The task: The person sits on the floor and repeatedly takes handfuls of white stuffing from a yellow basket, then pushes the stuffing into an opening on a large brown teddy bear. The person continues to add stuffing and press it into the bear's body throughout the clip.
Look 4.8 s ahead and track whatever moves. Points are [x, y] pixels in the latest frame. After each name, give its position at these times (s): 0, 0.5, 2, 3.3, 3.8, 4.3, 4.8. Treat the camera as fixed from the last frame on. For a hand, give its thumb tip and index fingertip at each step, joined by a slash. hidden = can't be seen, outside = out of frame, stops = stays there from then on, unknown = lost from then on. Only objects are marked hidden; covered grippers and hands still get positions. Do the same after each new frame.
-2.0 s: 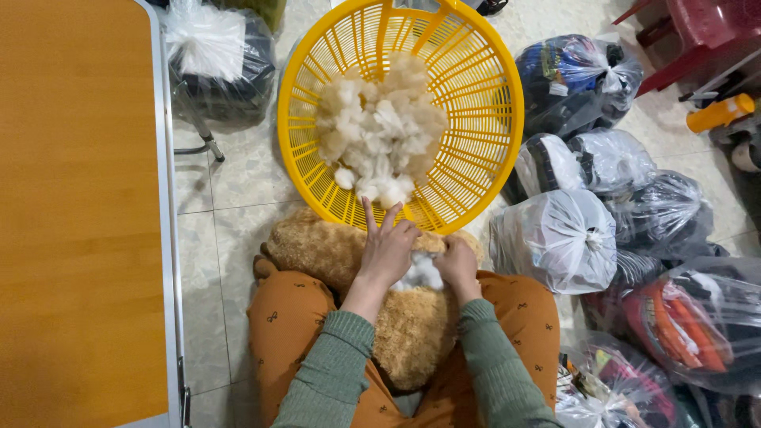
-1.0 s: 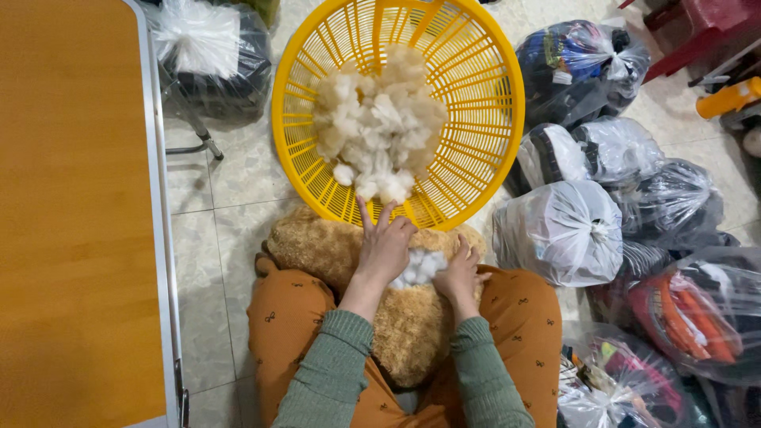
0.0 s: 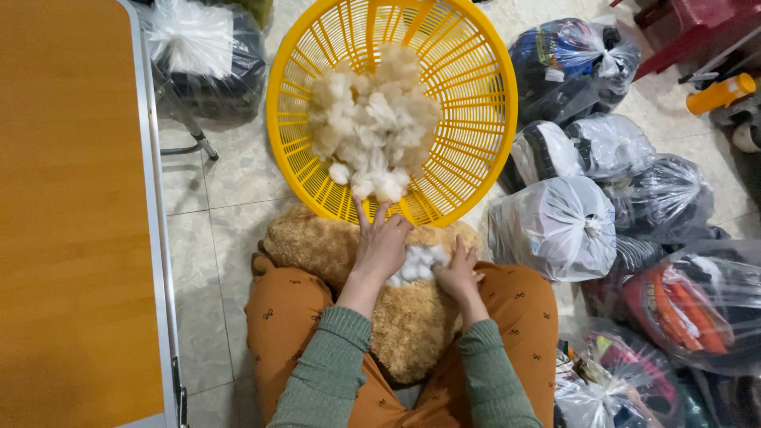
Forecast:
right hand: [431, 269]/[463, 234] [414, 245]/[473, 209] [445, 252]/[461, 223] [411, 277]/[463, 230] [420, 273]/[470, 240] [430, 275]/[472, 236] [435, 259]/[475, 233]

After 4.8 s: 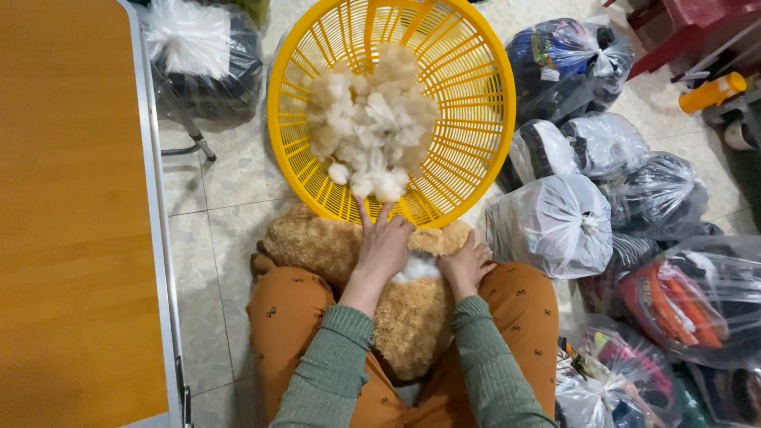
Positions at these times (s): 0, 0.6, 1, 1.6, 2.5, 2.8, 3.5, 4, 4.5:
brown teddy bear: [397, 295] [399, 293] [398, 294] [398, 295] [397, 295] [397, 294] [435, 279] [544, 236] [697, 191]
left hand: [400, 238]/[412, 227] [398, 238]/[413, 231] [396, 239]/[408, 231] [395, 241]/[410, 231] [394, 241]/[408, 230] [395, 243]/[408, 230] [392, 245]/[400, 234] [387, 252]/[402, 232] [363, 204]/[368, 191]
right hand: [435, 256]/[475, 229] [444, 247]/[454, 244] [420, 263]/[464, 225] [420, 262]/[461, 225] [434, 258]/[478, 234] [445, 253]/[482, 226] [447, 188]/[476, 191] [394, 209]/[411, 182] [387, 217]/[394, 191]

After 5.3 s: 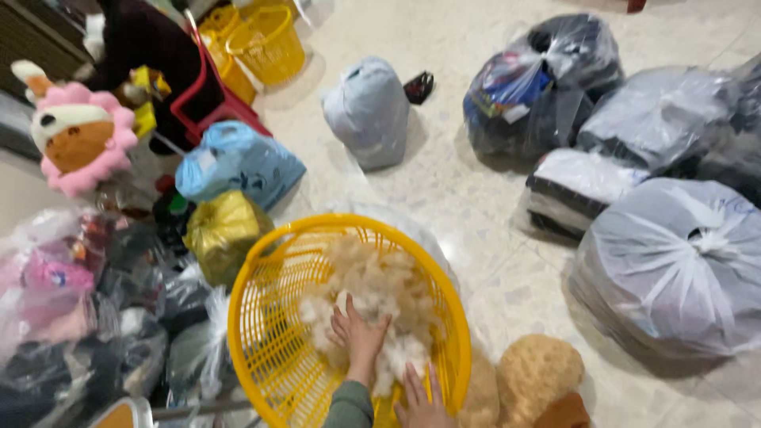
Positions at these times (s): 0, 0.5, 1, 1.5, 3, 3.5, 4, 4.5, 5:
brown teddy bear: [517, 390] [517, 390] [517, 390] [517, 390] outside outside outside outside outside
yellow plastic basket: [350, 327] [331, 301] [337, 321] [361, 329] [356, 314] stops
handful of white stuffing: hidden hidden [372, 293] [379, 304] outside outside outside outside outside
left hand: [391, 318]/[347, 295] [393, 304]/[344, 271] [395, 303]/[362, 272] [378, 313]/[367, 291] outside outside outside outside outside/[390, 411]
right hand: outside/[392, 380] [400, 301]/[339, 263] [380, 391]/[370, 357] outside/[432, 413] outside/[461, 383] outside/[457, 379] outside/[477, 359] outside/[469, 355] [469, 426]/[472, 356]

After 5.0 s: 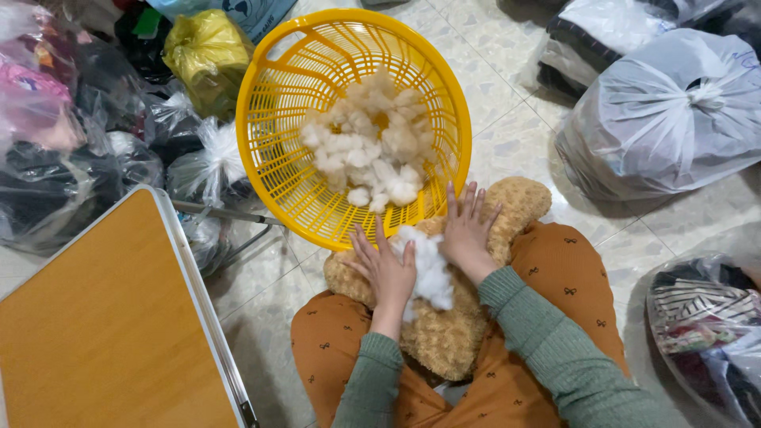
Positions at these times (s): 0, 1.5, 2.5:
handful of white stuffing: [424, 269] [415, 253] [413, 263]
left hand: [411, 242]/[375, 217] [427, 264]/[376, 217] [421, 251]/[359, 217]
right hand: [442, 238]/[454, 181] [430, 243]/[456, 177] [431, 252]/[446, 182]

